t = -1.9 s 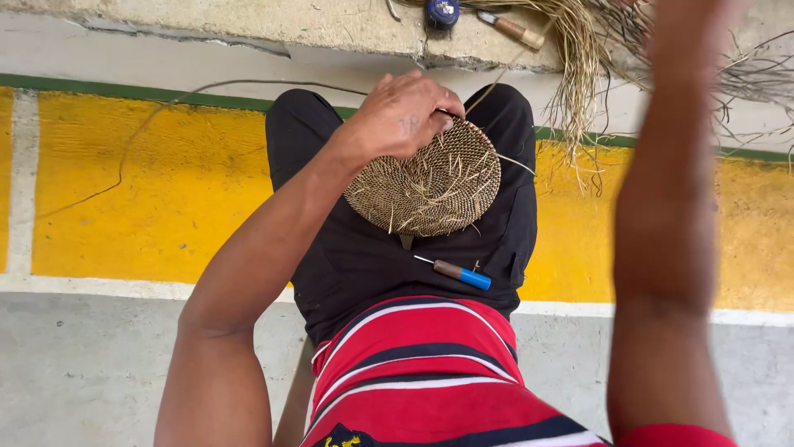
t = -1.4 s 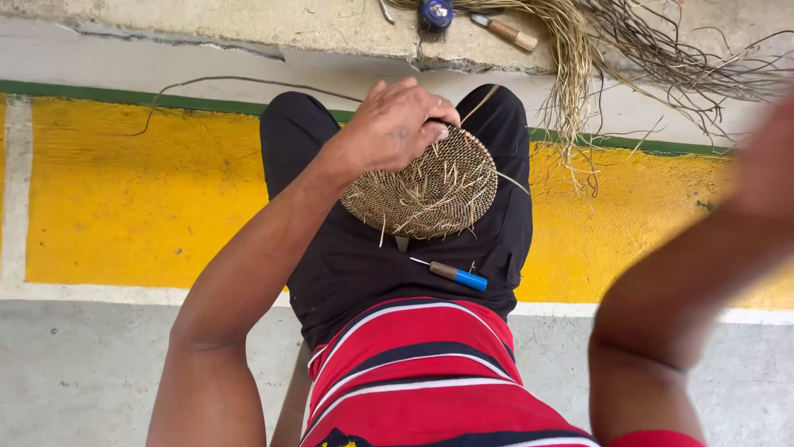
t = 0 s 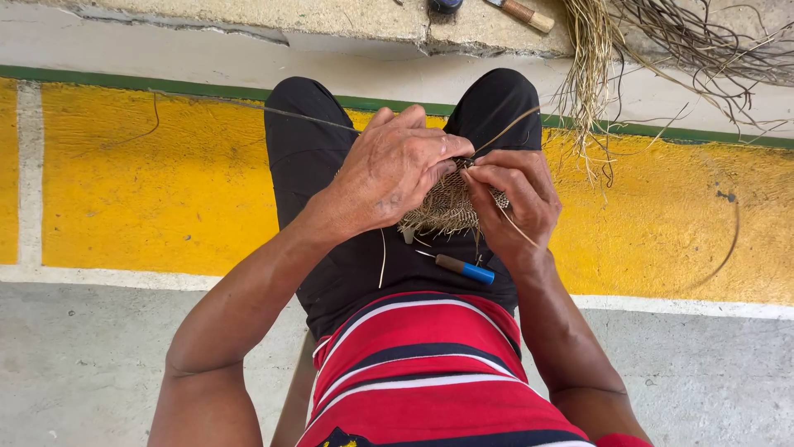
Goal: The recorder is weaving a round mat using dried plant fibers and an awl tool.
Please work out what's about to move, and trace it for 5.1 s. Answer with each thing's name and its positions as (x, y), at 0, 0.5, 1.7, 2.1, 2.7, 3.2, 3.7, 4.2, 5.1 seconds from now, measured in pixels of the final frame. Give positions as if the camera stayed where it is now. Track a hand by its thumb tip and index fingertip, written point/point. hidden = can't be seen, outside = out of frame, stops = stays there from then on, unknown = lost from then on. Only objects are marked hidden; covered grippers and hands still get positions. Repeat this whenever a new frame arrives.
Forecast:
round woven fiber mat: (439, 194) (443, 198) (458, 219) (462, 216) (461, 212) (459, 203) (447, 188) (435, 187) (434, 188)
light tan fiber strand: (511, 221) (505, 240) (465, 156) (470, 126) (448, 151) (466, 125) (501, 79) (496, 172) (490, 104)
long dark fiber strand: (242, 104) (248, 112) (250, 147) (252, 145) (266, 117) (240, 103) (213, 107) (222, 98) (208, 102)
left hand: (452, 171)/(469, 148) (445, 173)/(465, 148) (444, 211)/(452, 190) (447, 224)/(459, 204) (447, 206)/(455, 187) (444, 187)/(454, 167) (449, 157)/(458, 137) (442, 159)/(454, 134) (430, 162)/(457, 136)
right hand: (466, 173)/(476, 172) (463, 177)/(474, 171) (468, 116)/(457, 127) (497, 38)/(498, 58) (450, 85)/(473, 116) unknown

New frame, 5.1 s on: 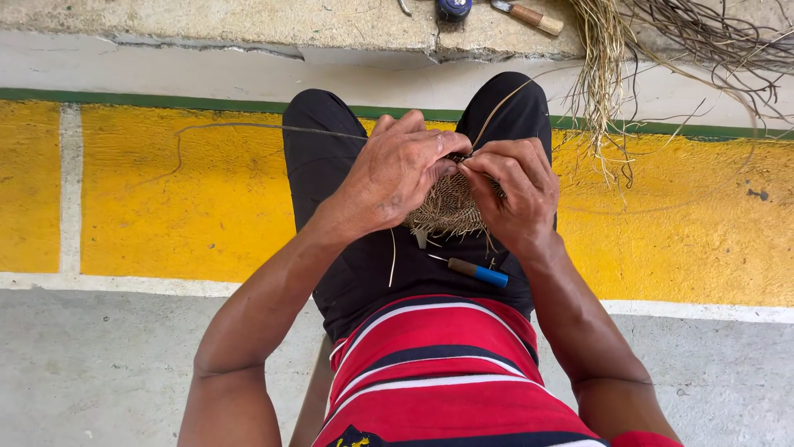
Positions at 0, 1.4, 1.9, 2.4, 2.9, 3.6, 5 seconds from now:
round woven fiber mat: (444, 195) (465, 215) (463, 209) (460, 201) (445, 192) (434, 192) (437, 199)
light tan fiber strand: (496, 110) (463, 138) (462, 167) (437, 107) (427, 102) (402, 90) (441, 111)
long dark fiber strand: (230, 124) (263, 146) (260, 141) (264, 134) (220, 141) (213, 133) (210, 145)
left hand: (439, 169)/(465, 142) (449, 203)/(482, 182) (453, 184)/(472, 167) (445, 171)/(463, 159) (453, 138)/(446, 134) (448, 122)/(449, 124) (450, 171)/(443, 155)
right hand: (462, 166)/(475, 162) (476, 38)/(493, 69) (463, 135)/(459, 148) (453, 17)/(461, 34) unknown

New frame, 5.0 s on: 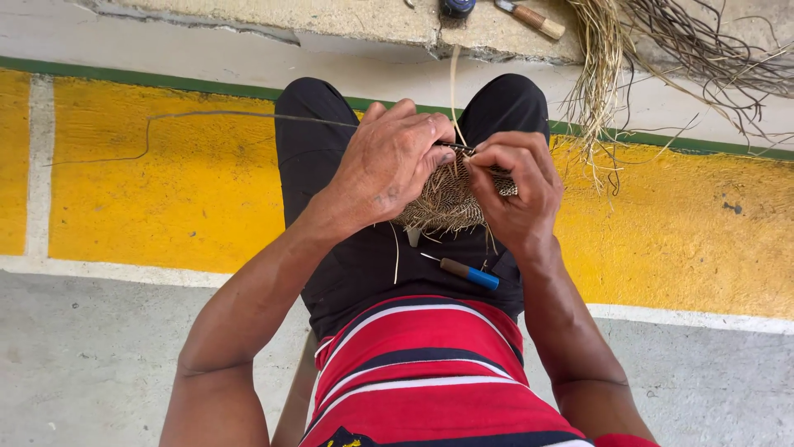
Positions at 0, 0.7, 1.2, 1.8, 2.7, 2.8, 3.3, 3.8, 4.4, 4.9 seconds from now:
round woven fiber mat: (443, 189) (465, 205) (464, 207) (469, 208) (479, 215) (474, 206) (475, 196) (471, 199) (457, 180) (448, 188)
light tan fiber strand: (454, 99) (464, 146) (478, 226) (463, 249) (460, 131) (460, 102) (459, 106) (449, 127) (489, 83) (462, 118)
long dark fiber strand: (211, 113) (237, 134) (252, 143) (264, 139) (286, 120) (269, 126) (272, 105) (272, 111) (229, 120) (249, 101)
left hand: (458, 161)/(452, 144) (458, 185)/(455, 169) (454, 194)/(452, 180) (440, 196)/(475, 174) (455, 200)/(486, 174) (449, 194)/(474, 167) (462, 173)/(462, 162) (459, 165)/(459, 155) (462, 119)/(451, 102) (464, 116)/(455, 120)
right hand: (469, 160)/(478, 157) (483, 153)/(478, 142) (463, 168)/(469, 167) (462, 172)/(451, 165) (473, 79)/(466, 93) (486, 45)/(479, 67) (479, 28)/(483, 57) (455, 72)/(476, 100) outside (475, 146)/(465, 149)

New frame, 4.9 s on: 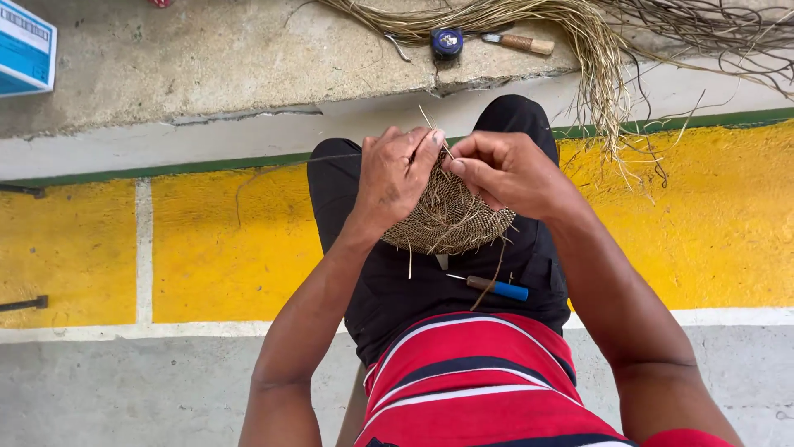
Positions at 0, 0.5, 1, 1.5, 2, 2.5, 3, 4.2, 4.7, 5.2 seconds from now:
light tan fiber strand: (440, 143) (498, 173) (437, 103) (439, 108) (443, 116) (434, 124) (492, 136) (551, 136) (440, 121) (444, 131)
long dark fiber strand: (267, 170) (254, 168) (239, 187) (247, 170) (250, 178) (238, 182) (236, 188) (244, 188) (242, 186) (238, 195)
left hand: (440, 141)/(438, 146) (438, 139)/(437, 142) (437, 167)/(436, 154) (439, 178)/(438, 166) (440, 187)/(436, 173) (442, 187)/(437, 175) (440, 172)/(437, 163) (449, 175)/(435, 158) (445, 175)/(438, 158) (442, 181)/(431, 164)
right hand: (456, 163)/(450, 168) (552, 178)/(541, 166) (463, 159)/(469, 153) (448, 180)/(461, 170) (451, 187)/(465, 178) (458, 187)/(460, 180) (496, 97)/(496, 110) (476, 152)/(487, 149) (453, 175)/(458, 162) (450, 181)/(457, 172)

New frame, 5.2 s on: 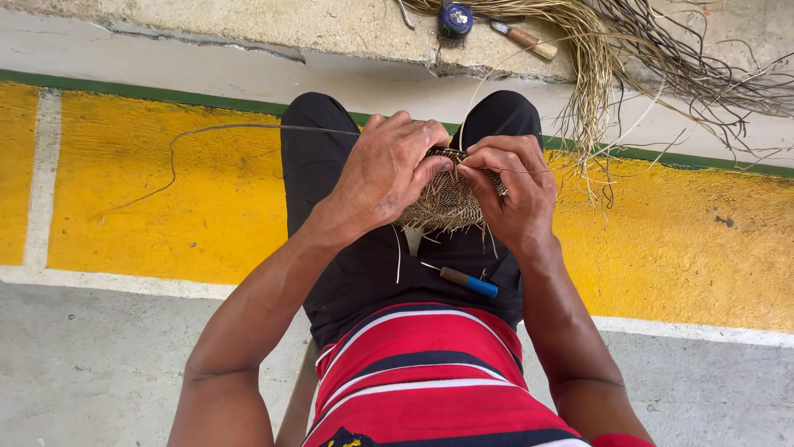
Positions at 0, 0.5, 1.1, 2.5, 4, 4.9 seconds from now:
round woven fiber mat: (439, 191) (436, 194) (436, 199) (455, 207) (426, 179) (417, 205)
light tan fiber strand: (466, 112) (465, 115) (464, 122) (449, 164) (438, 97) (440, 134)
long dark fiber strand: (211, 127) (218, 115) (203, 132) (253, 141) (185, 113) (388, 157)
left hand: (449, 165)/(442, 144) (448, 174)/(439, 153) (444, 184)/(438, 158) (441, 187)/(441, 172) (419, 124)/(409, 128) (377, 160)/(371, 161)
right hand: (458, 167)/(470, 159) (456, 164)/(467, 161) (458, 183)/(464, 171) (453, 104)/(445, 139) (469, 149)/(470, 131) (488, 196)/(466, 182)

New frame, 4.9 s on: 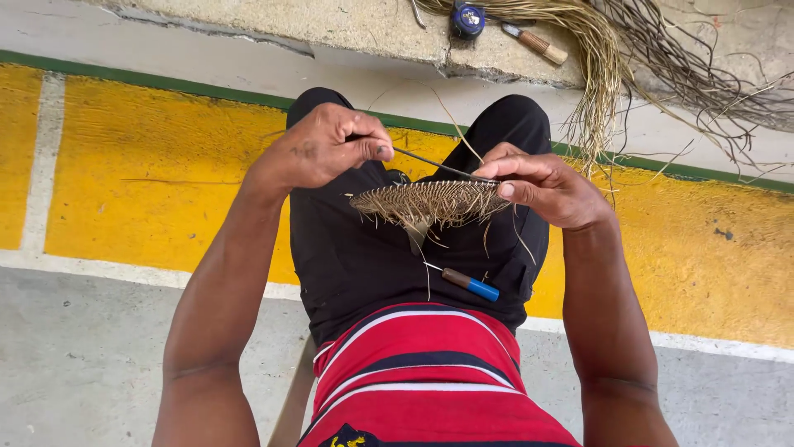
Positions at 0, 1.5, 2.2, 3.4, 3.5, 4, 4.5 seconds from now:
round woven fiber mat: (429, 201) (432, 189) (435, 176) (454, 208) (453, 208) (449, 212) (447, 214)
light tan fiber strand: (457, 130) (450, 89) (501, 95) (496, 126) (496, 127) (492, 132) (485, 138)
long dark fiber strand: (403, 151) (259, 63) (236, 104) (276, 128) (276, 127) (266, 130) (269, 132)
left hand: (392, 154)/(386, 155) (473, 142)/(465, 136) (469, 115)/(475, 117) (470, 185)/(469, 167) (470, 185)/(468, 169) (468, 195)/(466, 176) (464, 197)/(465, 178)
right hand: (501, 195)/(480, 180) (479, 120)/(476, 133) outside/(744, 36) (496, 204)/(514, 206) (488, 205)/(503, 205) (476, 200)/(491, 199) (473, 202)/(486, 199)

